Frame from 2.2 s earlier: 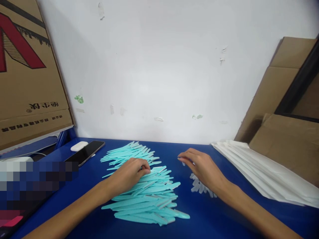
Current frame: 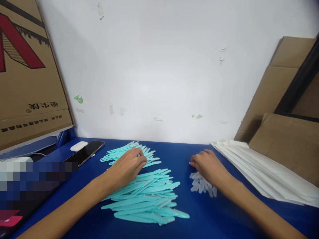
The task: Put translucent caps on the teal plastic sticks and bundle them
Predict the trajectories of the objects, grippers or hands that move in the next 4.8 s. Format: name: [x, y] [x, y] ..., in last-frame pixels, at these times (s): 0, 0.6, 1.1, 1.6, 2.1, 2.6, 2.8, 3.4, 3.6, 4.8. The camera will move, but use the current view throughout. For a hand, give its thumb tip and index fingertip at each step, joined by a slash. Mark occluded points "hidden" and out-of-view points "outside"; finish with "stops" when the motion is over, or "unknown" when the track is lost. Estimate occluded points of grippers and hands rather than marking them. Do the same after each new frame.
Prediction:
teal plastic stick: hidden [150, 168] [154, 162] [158, 160] [154, 157] hidden hidden hidden hidden hidden
translucent cap: hidden [181, 156] [176, 156] [173, 159] [168, 155] hidden hidden hidden hidden hidden
left hand: [145, 162]/[147, 164] [149, 168]/[149, 174] [149, 163]/[153, 165] [150, 162]/[154, 164] [149, 159]/[153, 159] [141, 162]/[144, 165] [146, 175]/[144, 177] [143, 160]/[145, 165] [147, 162]/[148, 163] [137, 158]/[141, 156]
right hand: [194, 161]/[197, 168] [183, 158]/[179, 153] [178, 155]/[178, 154] [177, 159]/[180, 161] [179, 160]/[175, 155] [194, 160]/[193, 167] [192, 160]/[184, 162] [178, 161]/[173, 159] [175, 164]/[173, 162] [199, 151]/[198, 152]

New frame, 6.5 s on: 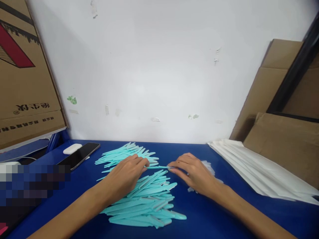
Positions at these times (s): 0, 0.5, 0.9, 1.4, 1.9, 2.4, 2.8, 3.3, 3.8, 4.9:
teal plastic stick: [152, 167] [154, 164] [137, 158] hidden hidden hidden hidden hidden hidden hidden
teal plastic stick: hidden hidden hidden hidden [138, 176] [144, 165] [150, 166] [154, 167] [154, 164] hidden
translucent cap: hidden hidden hidden hidden [182, 174] [176, 170] [172, 168] [170, 167] [166, 164] hidden
left hand: [143, 168]/[145, 171] [147, 166]/[150, 166] [131, 160]/[132, 163] [137, 182]/[134, 183] [138, 177]/[135, 181] [143, 167]/[148, 166] [145, 167]/[150, 166] [147, 169]/[148, 173] [148, 169]/[153, 169] [149, 178]/[146, 179]
right hand: [172, 170]/[167, 168] [172, 168]/[165, 160] [182, 159]/[175, 156] [187, 174]/[185, 174] [182, 173]/[183, 176] [179, 172]/[176, 172] [176, 170]/[170, 167] [172, 170]/[168, 168] [170, 171]/[165, 162] [185, 174]/[185, 177]

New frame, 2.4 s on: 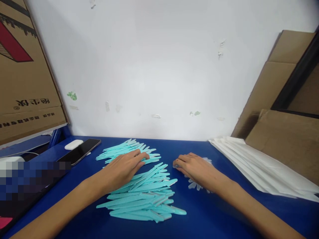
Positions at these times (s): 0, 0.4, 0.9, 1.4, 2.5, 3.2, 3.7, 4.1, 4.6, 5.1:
teal plastic stick: [145, 161] [150, 162] [154, 163] [154, 160] hidden hidden hidden hidden hidden hidden
translucent cap: [176, 166] [172, 164] [170, 163] [166, 160] hidden hidden hidden hidden hidden hidden
teal plastic stick: hidden hidden hidden hidden [146, 173] [149, 167] [152, 162] [153, 163] [154, 162] [156, 167]
translucent cap: hidden hidden hidden hidden [180, 170] [176, 165] [176, 164] [175, 161] [174, 161] [169, 165]
left hand: [143, 162]/[148, 162] [145, 163]/[150, 161] [147, 164]/[148, 168] [148, 164]/[153, 165] [149, 173]/[146, 175] [147, 166]/[145, 171] [146, 163]/[145, 167] [148, 164]/[146, 168] [146, 163]/[145, 168] [150, 167]/[148, 173]
right hand: [179, 168]/[176, 168] [177, 166]/[171, 163] [172, 166]/[168, 164] [170, 166]/[166, 158] [185, 170]/[185, 173] [181, 168]/[181, 169] [183, 169]/[183, 173] [181, 163]/[178, 163] [179, 162]/[177, 160] [175, 169]/[171, 168]

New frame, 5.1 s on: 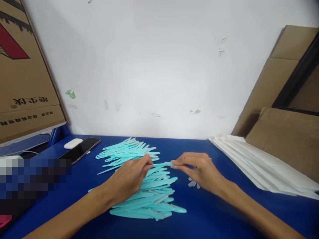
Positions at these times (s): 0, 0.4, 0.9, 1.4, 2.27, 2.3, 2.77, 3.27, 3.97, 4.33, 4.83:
teal plastic stick: [156, 165] [141, 148] hidden hidden hidden hidden hidden hidden hidden hidden hidden
translucent cap: [169, 164] [154, 146] hidden hidden hidden hidden hidden hidden hidden hidden hidden
teal plastic stick: hidden hidden hidden [133, 172] [139, 162] [140, 162] [144, 160] [149, 160] [155, 163] [137, 150] hidden
translucent cap: hidden hidden hidden hidden hidden hidden [197, 157] [178, 153] [166, 163] [152, 149] hidden
left hand: [150, 165]/[148, 172] [138, 150]/[141, 151] [134, 172]/[130, 174] [132, 173]/[129, 179] [140, 164]/[137, 168] [140, 163]/[137, 168] [143, 162]/[147, 161] [146, 162]/[151, 159] [148, 166]/[157, 161] [134, 155]/[141, 150] [123, 174]/[122, 176]
right hand: [175, 167]/[171, 166] [179, 156]/[172, 149] [186, 154]/[183, 152] [200, 147]/[201, 146] [205, 156]/[202, 156] [205, 156]/[202, 156] [200, 155]/[200, 159] [182, 155]/[176, 152] [171, 167]/[164, 159] [182, 154]/[176, 150] [192, 172]/[191, 172]

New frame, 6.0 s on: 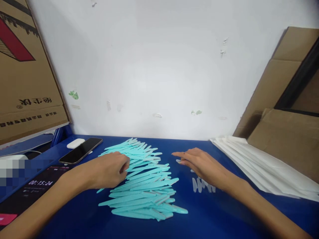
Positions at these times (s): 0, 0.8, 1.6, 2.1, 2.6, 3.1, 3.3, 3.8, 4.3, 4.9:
teal plastic stick: [122, 176] [152, 162] [156, 163] [149, 163] [145, 163] hidden hidden hidden hidden hidden
translucent cap: [179, 161] [177, 156] [171, 162] hidden hidden hidden hidden hidden hidden hidden
teal plastic stick: hidden hidden hidden hidden hidden hidden [150, 170] [150, 171] [152, 165] [157, 163]
translucent cap: hidden hidden hidden hidden hidden hidden hidden [190, 185] [183, 176] [173, 167]
left hand: [126, 170]/[121, 174] [148, 164]/[151, 165] [152, 166]/[155, 165] [147, 165]/[149, 166] [142, 164]/[144, 163] [148, 168]/[149, 167] [149, 171]/[149, 171] [148, 170]/[147, 174] [148, 166]/[148, 169] [152, 166]/[153, 167]
right hand: [182, 161]/[174, 157] [181, 155]/[174, 151] [176, 161]/[173, 164] [176, 162]/[171, 159] [174, 173]/[163, 169] [177, 165]/[168, 160] [187, 162]/[183, 161] [189, 186]/[191, 184] [184, 173]/[186, 176] [177, 165]/[176, 167]

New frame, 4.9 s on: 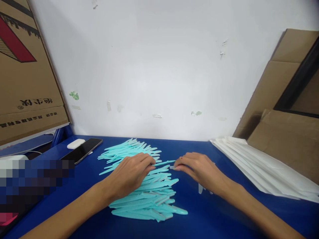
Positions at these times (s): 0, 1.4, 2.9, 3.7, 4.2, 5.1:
teal plastic stick: [158, 164] [132, 148] hidden hidden hidden hidden
teal plastic stick: hidden hidden [153, 167] [153, 161] [156, 165] [135, 150]
translucent cap: hidden hidden [174, 165] [181, 161] [170, 165] hidden
left hand: [152, 167]/[153, 167] [132, 149]/[131, 152] [147, 164]/[148, 169] [150, 163]/[150, 166] [152, 166]/[152, 170] [134, 149]/[135, 149]
right hand: [177, 166]/[176, 168] [178, 164]/[171, 162] [177, 167]/[171, 165] [183, 161]/[182, 162] [176, 168]/[168, 165] [169, 174]/[162, 173]

